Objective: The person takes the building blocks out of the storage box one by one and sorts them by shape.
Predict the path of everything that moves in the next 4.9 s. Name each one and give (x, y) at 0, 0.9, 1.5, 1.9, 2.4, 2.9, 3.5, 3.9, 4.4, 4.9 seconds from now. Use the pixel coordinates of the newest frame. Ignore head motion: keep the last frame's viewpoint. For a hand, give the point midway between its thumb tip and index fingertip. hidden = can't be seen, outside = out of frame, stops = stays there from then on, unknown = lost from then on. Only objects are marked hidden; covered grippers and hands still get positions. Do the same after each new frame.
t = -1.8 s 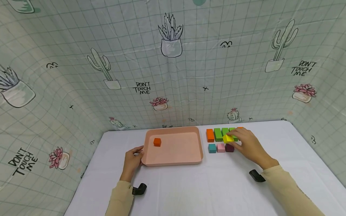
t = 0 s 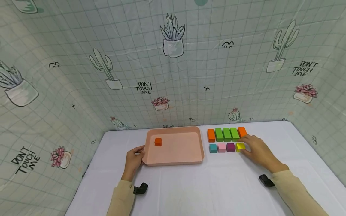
small orange cube block: (158, 142) (158, 142) (158, 142) (158, 142) (158, 142) (158, 142) (158, 143) (160, 146) (166, 147) (179, 145)
right hand: (238, 145) (196, 142) (175, 141) (166, 141) (162, 141) (160, 141) (161, 143) (162, 144) (167, 145) (179, 145)

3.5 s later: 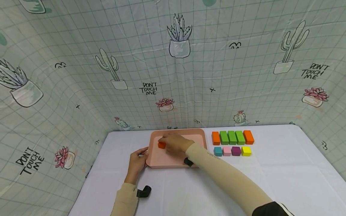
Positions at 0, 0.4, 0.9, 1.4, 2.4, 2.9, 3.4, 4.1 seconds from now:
small orange cube block: (162, 145) (164, 148) (170, 149) (183, 147) (230, 151) (250, 154) (259, 152) (257, 152)
right hand: (164, 145) (166, 145) (171, 147) (184, 148) (230, 151) (250, 156) (258, 153) (256, 151)

